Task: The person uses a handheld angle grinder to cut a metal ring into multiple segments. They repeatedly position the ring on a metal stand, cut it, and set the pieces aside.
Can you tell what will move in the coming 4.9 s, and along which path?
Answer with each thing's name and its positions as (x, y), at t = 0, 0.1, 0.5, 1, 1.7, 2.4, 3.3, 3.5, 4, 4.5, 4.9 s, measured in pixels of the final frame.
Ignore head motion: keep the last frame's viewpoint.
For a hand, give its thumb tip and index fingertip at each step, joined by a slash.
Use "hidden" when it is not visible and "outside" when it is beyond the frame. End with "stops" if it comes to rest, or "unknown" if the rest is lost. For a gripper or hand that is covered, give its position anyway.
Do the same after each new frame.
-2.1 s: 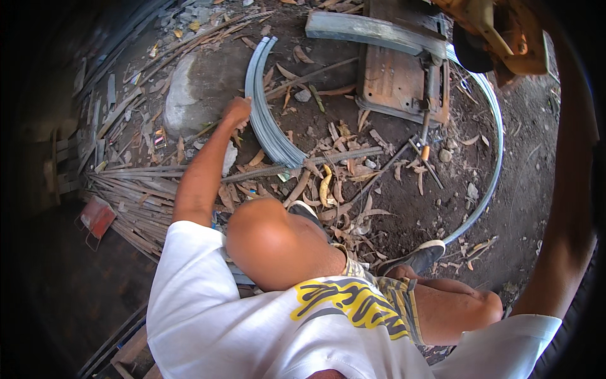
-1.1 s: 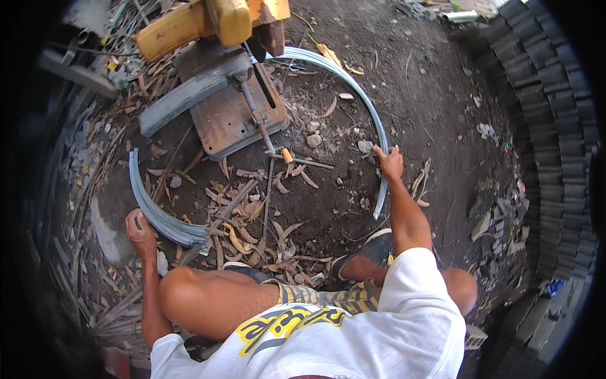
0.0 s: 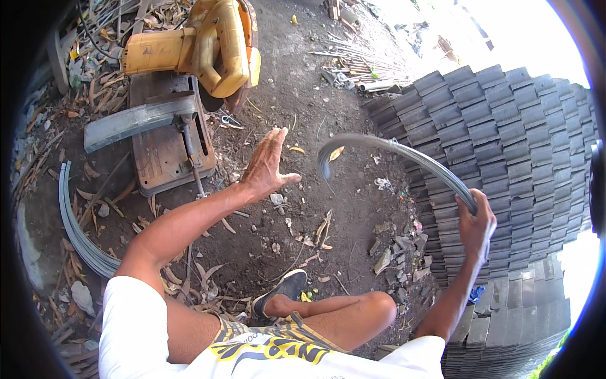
arched bundle of galvanized wires: (398, 149) (389, 161) (289, 158) (208, 139) (187, 115) (173, 107) (178, 99) (181, 98) (184, 98) stops
left hand: (297, 180)/(285, 130) (298, 191)/(285, 139) (234, 214)/(221, 224) (154, 190)/(148, 208) (130, 161)/(123, 176) (132, 145)/(125, 153) (138, 137)/(129, 146) stops
right hand: (458, 198)/(469, 192) (465, 206)/(477, 198) (391, 171)/(400, 169) (267, 147)/(278, 147) (236, 126)/(245, 124) (239, 114)/(249, 112) outside (197, 1)/outside (219, 14)/(225, 17) (205, 7)/(200, 14) (214, 9)/(217, 15)

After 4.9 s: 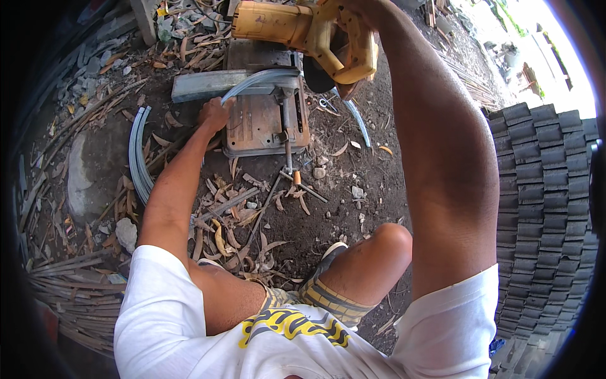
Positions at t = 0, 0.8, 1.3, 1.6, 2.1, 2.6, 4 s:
yellow chop saw: (322, 40) (318, 43) (318, 44) (317, 46) stops
right hand: outside outside/(332, 3) outside/(326, 6) (324, 2)/(325, 7) (326, 8)/(320, 4) (324, 8)/(321, 5) (329, 6)/(322, 4)

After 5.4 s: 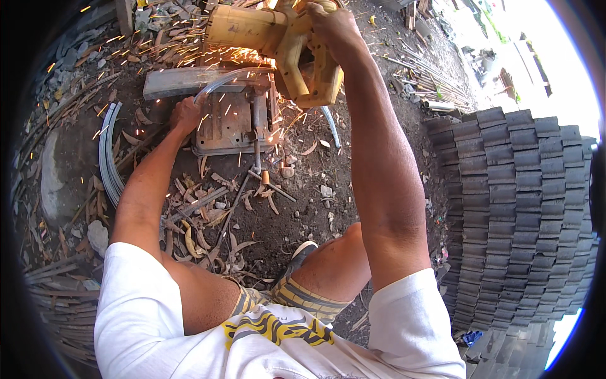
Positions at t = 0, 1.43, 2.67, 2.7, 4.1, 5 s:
thick bundle of short curved wires: (111, 177) (111, 177) (111, 177) (111, 177) (111, 185) (95, 175)
arched bundle of galvanized wires: (262, 70) (257, 71) (306, 107) (306, 107) (326, 108) (387, 150)
thin bundle of short curved wires: hidden hidden (87, 166) (85, 172) (109, 182) (89, 168)
yellow chop saw: (289, 47) (287, 48) (301, 20) stops
left hand: (206, 95)/(193, 105) (211, 96)/(197, 106) (95, 176)/(96, 187) (93, 178)/(94, 189) (125, 173)/(100, 189) (101, 174)/(101, 178)
right hand: (311, 2)/outside (311, 15)/(320, 29) (382, 63)/(387, 61) (371, 76)/(375, 74) (347, 136)/(354, 135) (378, 155)/(375, 158)

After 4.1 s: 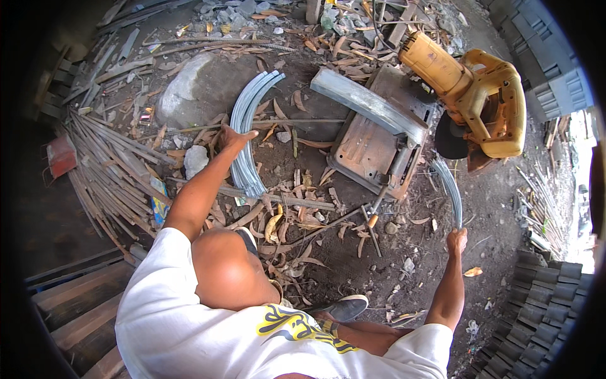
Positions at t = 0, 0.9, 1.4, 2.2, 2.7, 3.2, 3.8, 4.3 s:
thick bundle of short curved wires: (241, 133) (226, 110) (225, 53) (474, 161) (407, 235) (375, 254) (373, 250) (379, 252)
arched bundle of galvanized wires: (453, 192) (483, 260) (472, 262) (473, 283) (375, 266) (362, 264) (380, 256) (379, 256)
thin bundle of short curved wires: (236, 128) (226, 105) (216, 46) (468, 146) (408, 232) (376, 251) (374, 247) (380, 249)
left hand: (255, 132)/(224, 127) (233, 118)/(231, 120) (222, 96)/(218, 92) (432, 189)/(430, 174) (397, 239)/(400, 228) (374, 265)/(368, 248) (364, 268)/(365, 243) (364, 261)/(365, 243)
right hand: (454, 228)/(460, 230) (470, 260)/(467, 261) (479, 252)/(471, 241) (494, 257)/(479, 261) (416, 268)/(405, 261) (406, 271)/(391, 257) (402, 254)/(398, 246) (407, 309)/(410, 320)

